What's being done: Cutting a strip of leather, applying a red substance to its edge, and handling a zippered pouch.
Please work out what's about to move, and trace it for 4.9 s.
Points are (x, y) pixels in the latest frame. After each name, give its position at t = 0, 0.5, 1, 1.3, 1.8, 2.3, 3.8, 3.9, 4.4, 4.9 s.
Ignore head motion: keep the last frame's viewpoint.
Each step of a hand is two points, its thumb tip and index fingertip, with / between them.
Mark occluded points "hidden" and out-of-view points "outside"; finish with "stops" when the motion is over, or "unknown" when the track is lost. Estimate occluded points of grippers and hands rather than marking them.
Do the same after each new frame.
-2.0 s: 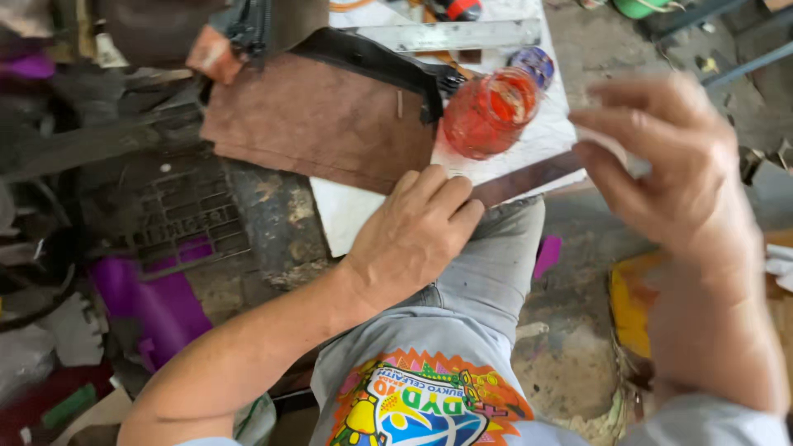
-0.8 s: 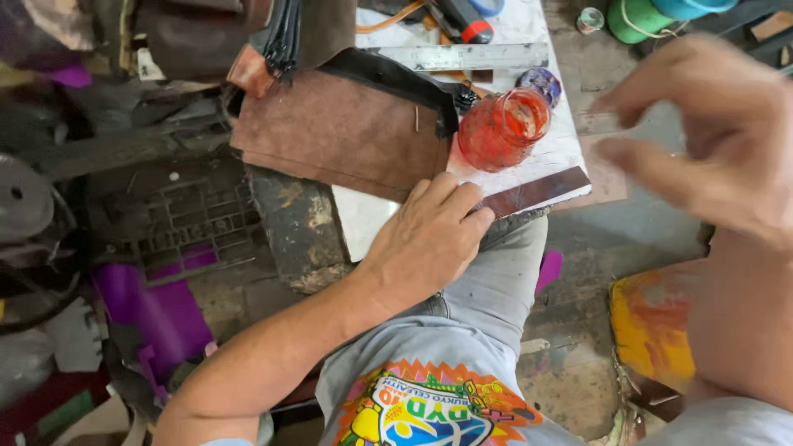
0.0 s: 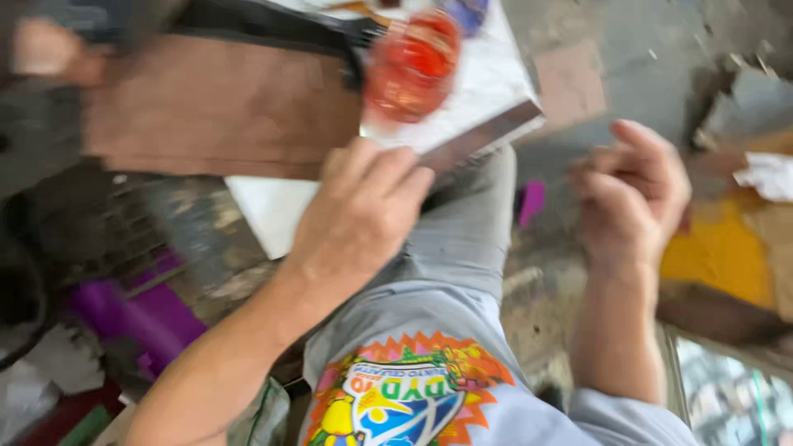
brown leather strip: (461, 147) (462, 147) (464, 144) (462, 144) (457, 147) (455, 148) (447, 153) stops
left hand: (423, 191)/(420, 196) (417, 178)/(428, 169) (417, 177)/(427, 172) (416, 175)/(426, 169) (412, 180)/(419, 168) (411, 181)/(416, 170) (401, 180)/(395, 195) (402, 180)/(390, 199) (400, 172)/(386, 195) (396, 175)/(384, 194)
right hand: (596, 180)/(626, 130) (546, 173)/(560, 130) (536, 161)/(544, 125) (532, 160)/(538, 129) (527, 157)/(536, 129) (528, 156)/(536, 129) (458, 187)/(447, 174) (449, 194)/(436, 181) (428, 230)/(454, 173) (407, 228)/(411, 195)

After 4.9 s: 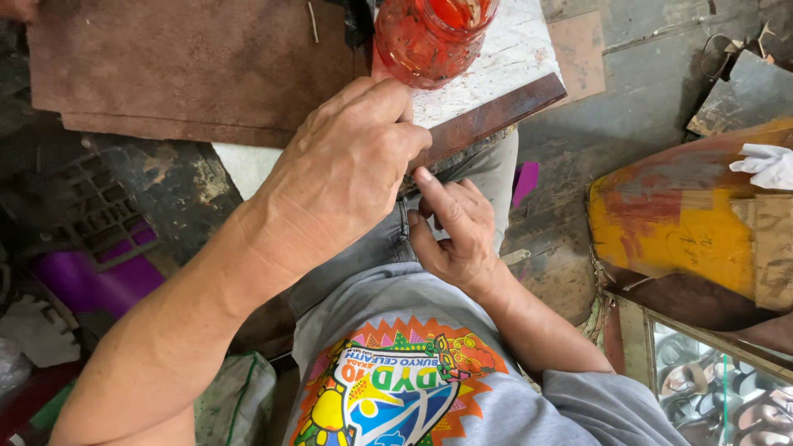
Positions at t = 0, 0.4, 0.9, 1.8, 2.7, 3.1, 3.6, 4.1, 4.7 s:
right hand: (415, 208)/(423, 172) (431, 195)/(447, 155) (422, 201)/(427, 168) (509, 151)/(528, 116) (530, 140)/(540, 107) (575, 124)/(589, 93) (532, 139)/(545, 105) (475, 170)/(465, 144) (438, 200)/(420, 182)

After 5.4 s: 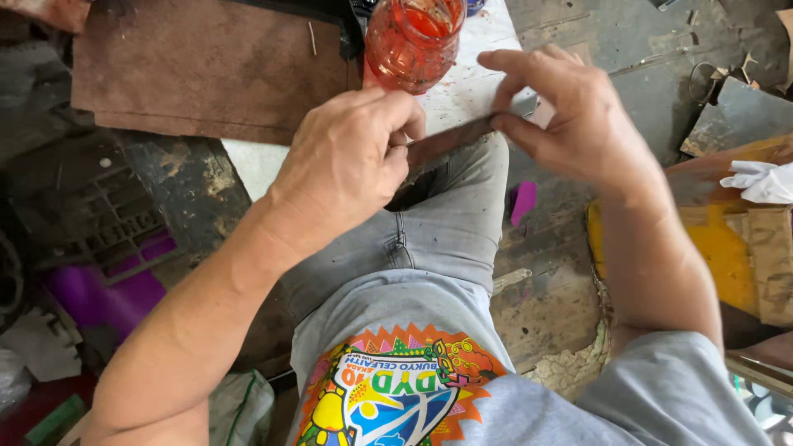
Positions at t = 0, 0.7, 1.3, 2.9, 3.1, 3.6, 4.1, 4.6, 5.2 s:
brown leather strip: (456, 138) (465, 126) (461, 123) (452, 120) (451, 121) (462, 116) (459, 118) stops
left hand: (393, 144)/(411, 137) (435, 148)/(428, 169) (422, 157)/(418, 179) (409, 145)/(413, 156) (408, 148)/(413, 156) (414, 140)/(414, 158) (417, 145)/(415, 159) (412, 144)/(411, 162) (407, 147)/(407, 165)
right hand: (499, 113)/(490, 56) (529, 101)/(527, 105) (518, 116)/(527, 116) unknown

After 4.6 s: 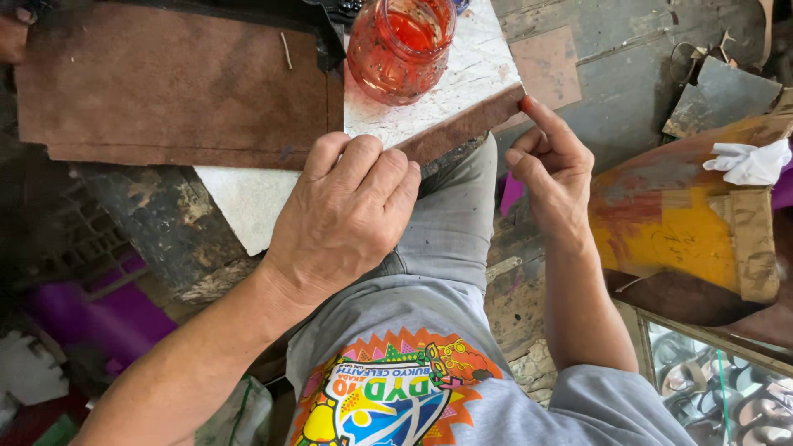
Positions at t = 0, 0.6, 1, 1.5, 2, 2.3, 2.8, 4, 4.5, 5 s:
left hand: (400, 165)/(398, 182) (394, 169)/(395, 186) (375, 171)/(409, 141) (374, 174)/(405, 137) (371, 170)/(404, 141) (376, 173)/(403, 146) (383, 164)/(402, 145) (371, 171)/(402, 145) stops
right hand: (512, 155)/(525, 100) (459, 180)/(475, 129) (429, 198)/(428, 158) (408, 222)/(402, 192) (422, 200)/(424, 167) (409, 196)/(411, 163) (421, 188)/(416, 160) (464, 165)/(455, 138) (527, 135)/(537, 105) (524, 134)/(534, 90)

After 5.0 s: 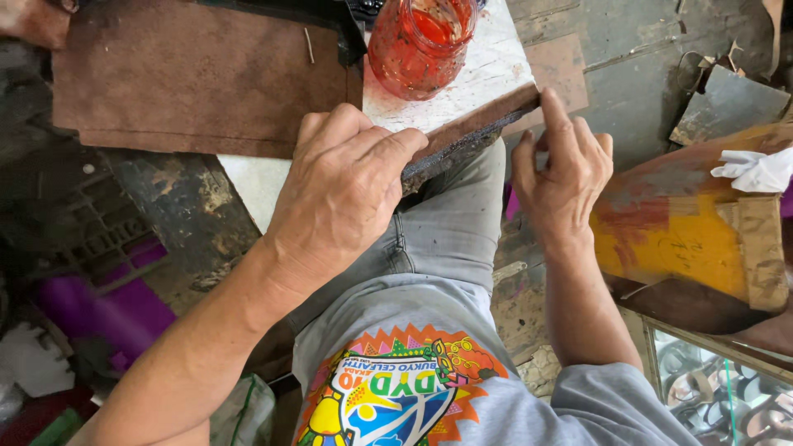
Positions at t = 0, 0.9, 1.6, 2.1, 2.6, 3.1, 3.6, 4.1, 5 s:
left hand: (390, 160)/(423, 138) (393, 166)/(420, 138) (393, 161)/(422, 141) (390, 164)/(421, 142) (392, 162)/(419, 141) (398, 160)/(418, 141) (399, 160)/(418, 142) (399, 152)/(418, 141) (419, 116)/(403, 17)
right hand: (538, 133)/(549, 89) (504, 157)/(520, 109) (572, 142)/(590, 114) (513, 155)/(541, 98) (460, 192)/(473, 140) (419, 205)/(412, 168) (417, 206)/(409, 172) (505, 154)/(507, 115) (462, 6)/outside

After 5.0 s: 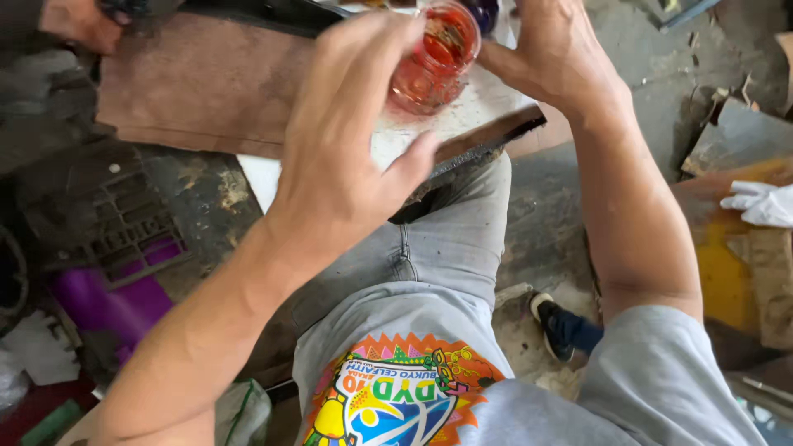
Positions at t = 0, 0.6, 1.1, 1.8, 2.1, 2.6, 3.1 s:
brown leather strip: (471, 142) (471, 142) (471, 142) (471, 142) (471, 142) (473, 148) (526, 139)
blue jar lid: (483, 12) (439, 37) (435, 43) (453, 38) stops
glass jar of red paste: (434, 59) (418, 70) (416, 72) (436, 68) (433, 83) stops
left hand: (428, 126)/(417, 38) (453, 107)/outside (444, 103)/outside (463, 114)/(431, 12) (426, 111)/(414, 55) (389, 157)/(372, 182) (419, 178)/(404, 178)
right hand: (474, 32)/outside (426, 91)/outside (411, 66)/(463, 34) (491, 67)/(513, 52) (576, 78)/(604, 38) (554, 95)/(567, 60) (643, 78)/(687, 23)

